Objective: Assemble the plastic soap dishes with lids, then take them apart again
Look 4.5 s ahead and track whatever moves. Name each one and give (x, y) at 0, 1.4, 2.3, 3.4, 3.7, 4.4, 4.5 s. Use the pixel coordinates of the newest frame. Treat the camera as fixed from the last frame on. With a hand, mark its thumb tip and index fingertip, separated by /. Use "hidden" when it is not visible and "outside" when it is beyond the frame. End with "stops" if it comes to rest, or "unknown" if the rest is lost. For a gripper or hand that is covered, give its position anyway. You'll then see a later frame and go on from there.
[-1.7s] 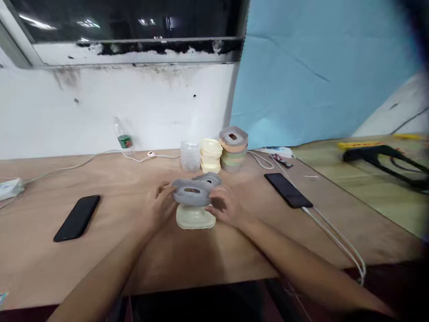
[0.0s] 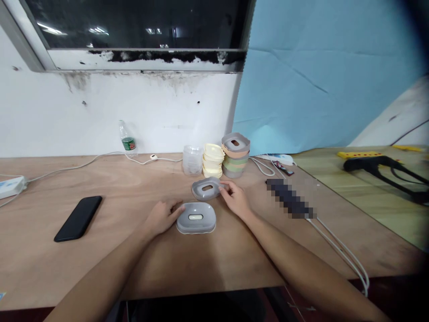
gray slotted soap tray: (196, 217) (196, 217) (196, 218) (184, 206) (179, 201) (156, 181) (155, 181)
clear lid with sticker: hidden (197, 200) (196, 214) (184, 203) (178, 198) (155, 178) (154, 178)
left hand: (184, 206)/(185, 203) (177, 203)/(177, 189) (181, 214)/(185, 204) (187, 215)/(184, 198) (184, 213)/(182, 195) (162, 192)/(160, 182) (163, 193)/(160, 181)
right hand: (221, 188)/(219, 184) (207, 195)/(205, 186) (205, 208)/(204, 204) (193, 218)/(195, 205) (195, 212)/(194, 212) (207, 195)/(206, 190) (207, 195)/(206, 190)

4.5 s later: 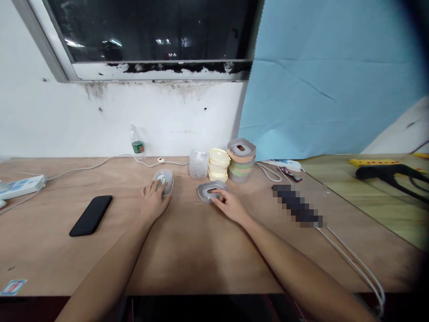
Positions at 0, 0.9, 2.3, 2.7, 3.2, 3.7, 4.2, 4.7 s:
gray slotted soap tray: (163, 183) (148, 177) stops
gray slotted soap tray: (212, 191) (211, 191) (214, 189) (214, 189) (212, 191) (208, 185) (195, 198) (198, 213)
cream soap dish base: (219, 155) (219, 155) (195, 194) (197, 208) (199, 216) (198, 216) (198, 217) hidden
clear lid with sticker: (163, 180) (148, 175) stops
left hand: (170, 195)/(168, 184) (160, 189)/(146, 176) (179, 203)/(178, 183) (183, 210)/(184, 195) (186, 214)/(186, 209) (184, 209)/(184, 192) (177, 200)/(178, 188) (185, 208)/(178, 217)
right hand: (213, 198)/(212, 193) (212, 200)/(210, 193) (206, 201)/(209, 204) (208, 206)/(216, 216) (220, 197)/(223, 197) (219, 195)/(220, 192) (210, 206)/(213, 198) (208, 205)/(210, 206)

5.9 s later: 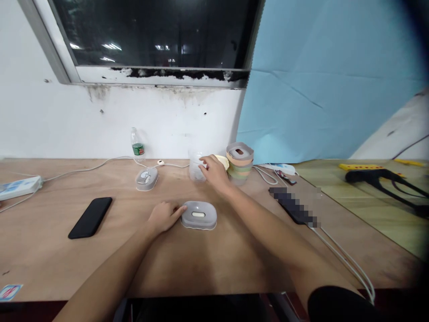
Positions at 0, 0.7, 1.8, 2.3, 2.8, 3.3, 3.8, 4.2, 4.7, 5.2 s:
gray slotted soap tray: (199, 215) (199, 216) (191, 211) (182, 201) (170, 189) (152, 172) (147, 170) stops
cream soap dish base: (222, 161) (222, 161) (222, 161) (222, 161) (222, 161) (222, 161) (222, 161) (222, 161) (220, 163) (215, 176)
clear lid with sticker: (198, 162) (199, 205) (191, 208) (182, 198) (170, 186) (152, 169) (147, 167) stops
left hand: (186, 206)/(179, 216) (183, 203)/(178, 216) (181, 199)/(177, 191) (187, 213)/(184, 195) (178, 201)/(170, 186) (159, 183)/(153, 170) (151, 172)/(141, 162) (190, 193)/(187, 185) (194, 203)/(192, 199) (194, 208)/(191, 191)
right hand: (201, 165)/(199, 161) (211, 200)/(218, 209) (202, 223)/(214, 224) (197, 226)/(193, 216) (197, 225)/(195, 219) (198, 225)/(196, 219) (198, 224)/(196, 219) (200, 219)/(197, 215) (222, 173)/(222, 164) (223, 186)/(226, 182)

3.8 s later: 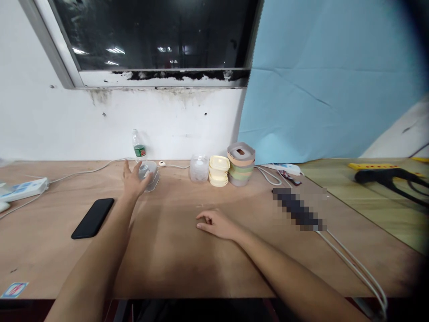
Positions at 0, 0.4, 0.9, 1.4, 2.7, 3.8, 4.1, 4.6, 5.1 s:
gray slotted soap tray: (241, 151) (241, 151) (241, 151) (241, 151) (240, 151) (197, 199) (197, 206) (196, 210) (196, 210)
cream soap dish base: (220, 163) (220, 163) (220, 164) (215, 178) (196, 214) (194, 223) (194, 223) (194, 223) hidden
left hand: (151, 173)/(142, 163) (190, 195)/(188, 186) (195, 205)/(192, 200) (195, 209)/(191, 192) (184, 206)/(190, 202) (185, 201)/(181, 194) (189, 205)/(178, 213) (190, 212)/(182, 215) (187, 207)/(183, 201)
right hand: (198, 225)/(197, 220) (200, 221)/(197, 216) (222, 174)/(223, 165) (224, 187)/(227, 183) (246, 161)/(245, 152) (214, 196)/(211, 192) (212, 195)/(209, 201) (206, 201)/(202, 200) (206, 202)/(203, 201)

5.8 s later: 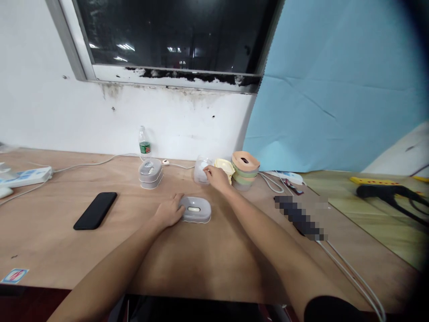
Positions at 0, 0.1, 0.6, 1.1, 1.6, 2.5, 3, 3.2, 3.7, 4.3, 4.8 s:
gray slotted soap tray: (195, 209) (195, 210) (195, 210) (195, 210) (194, 209) (196, 206) (166, 167) (147, 156) (152, 163) stops
clear lid with sticker: (202, 166) (203, 167) (202, 168) (195, 200) (194, 206) (196, 202) (165, 164) (147, 153) (152, 159) stops
left hand: (182, 206)/(184, 196) (182, 206)/(184, 196) (187, 201)/(182, 189) (184, 197)/(183, 189) (185, 197)/(183, 200) (192, 223)/(191, 192) (169, 181)/(156, 160) (155, 165)/(136, 152) (164, 168)/(144, 154) (189, 209)/(188, 199) (189, 210)/(188, 199)
right hand: (206, 171)/(204, 170) (206, 173)/(204, 169) (210, 179)/(213, 176) (209, 199)/(216, 209) (206, 203)/(215, 216) (209, 198)/(214, 211) (209, 199)/(214, 210) (208, 200)/(215, 211) (210, 199)/(213, 206) (243, 182)/(243, 177) (229, 179)/(229, 175)

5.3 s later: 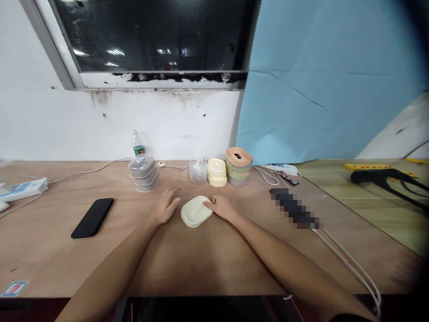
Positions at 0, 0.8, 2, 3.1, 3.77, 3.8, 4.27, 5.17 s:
orange slotted soap tray: (239, 157) (239, 157) (195, 205) (196, 205) (192, 204) stops
clear lid with sticker: (198, 167) (198, 167) (198, 167) (198, 169) (195, 190) (195, 190) (191, 194) (192, 200)
left hand: (181, 200)/(181, 190) (183, 205)/(183, 191) (191, 218)/(186, 192) (194, 222)/(188, 194) (183, 202)/(176, 181) (182, 200)/(176, 181) (184, 202)/(179, 211) (182, 200)/(171, 211)
right hand: (204, 202)/(214, 208) (237, 164)/(238, 162) (206, 195)/(204, 201) (202, 175)/(203, 167) (206, 194)/(207, 190) (206, 195)/(207, 192) unknown

